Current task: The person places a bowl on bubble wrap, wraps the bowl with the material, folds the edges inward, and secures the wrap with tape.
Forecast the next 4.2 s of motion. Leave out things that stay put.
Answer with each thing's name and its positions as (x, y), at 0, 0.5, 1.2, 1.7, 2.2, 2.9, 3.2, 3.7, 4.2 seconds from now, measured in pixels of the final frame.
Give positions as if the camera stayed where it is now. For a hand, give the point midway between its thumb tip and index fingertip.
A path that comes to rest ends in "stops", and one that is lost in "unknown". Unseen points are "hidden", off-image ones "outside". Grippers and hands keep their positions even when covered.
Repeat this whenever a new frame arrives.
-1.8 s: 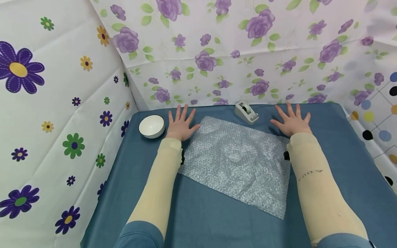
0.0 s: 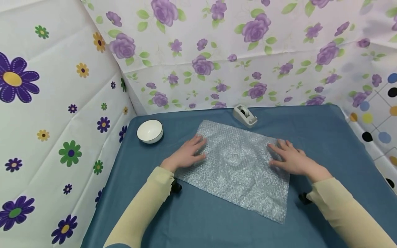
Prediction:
clear bubble wrap sheet: (236, 165) (236, 166) (234, 167) (226, 166) stops
left hand: (204, 147) (204, 153) (199, 156) (193, 158) (189, 155) (184, 152) (180, 148) (129, 132) (135, 133)
right hand: (263, 152) (261, 171) (257, 171) (249, 165) stops

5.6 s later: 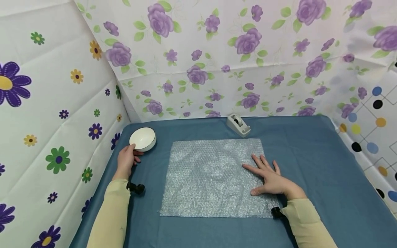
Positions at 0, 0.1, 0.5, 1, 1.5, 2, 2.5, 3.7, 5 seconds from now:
white bowl with dark rim: (143, 139) (142, 139) (141, 140) (144, 140) (184, 145) (220, 161) (223, 166) stops
left hand: (135, 144) (136, 145) (135, 146) (137, 147) (172, 145) (205, 157) (210, 161) (210, 163) (202, 162)

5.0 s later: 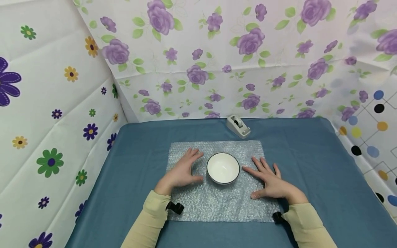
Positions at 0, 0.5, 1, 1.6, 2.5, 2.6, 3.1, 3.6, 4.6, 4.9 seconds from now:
left hand: (201, 164) (201, 169) (202, 173) stops

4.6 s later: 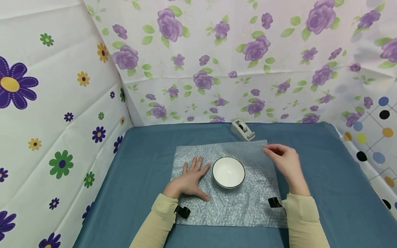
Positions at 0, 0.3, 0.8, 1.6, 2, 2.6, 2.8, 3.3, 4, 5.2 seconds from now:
right hand: (260, 146) (260, 148) (256, 154) (255, 155) (253, 156) (251, 162) (248, 164) (240, 167) (229, 171) (226, 176)

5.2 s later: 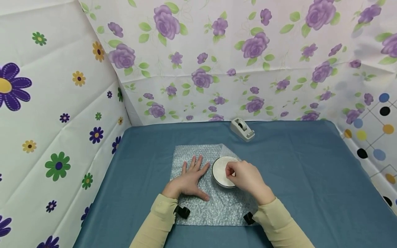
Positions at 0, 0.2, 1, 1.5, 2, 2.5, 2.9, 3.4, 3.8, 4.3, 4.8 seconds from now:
right hand: (226, 175) (227, 175) (227, 174) (227, 174) (227, 175) (228, 172) (234, 168) (242, 170) (255, 181) (275, 208) (275, 212)

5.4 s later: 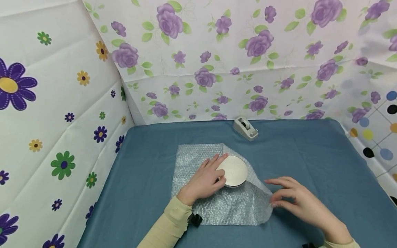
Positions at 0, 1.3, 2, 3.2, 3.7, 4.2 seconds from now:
left hand: (219, 179) (221, 180) (222, 180) (225, 166) stops
right hand: (268, 203) (246, 169) (234, 165) (231, 169) (229, 167) (227, 166)

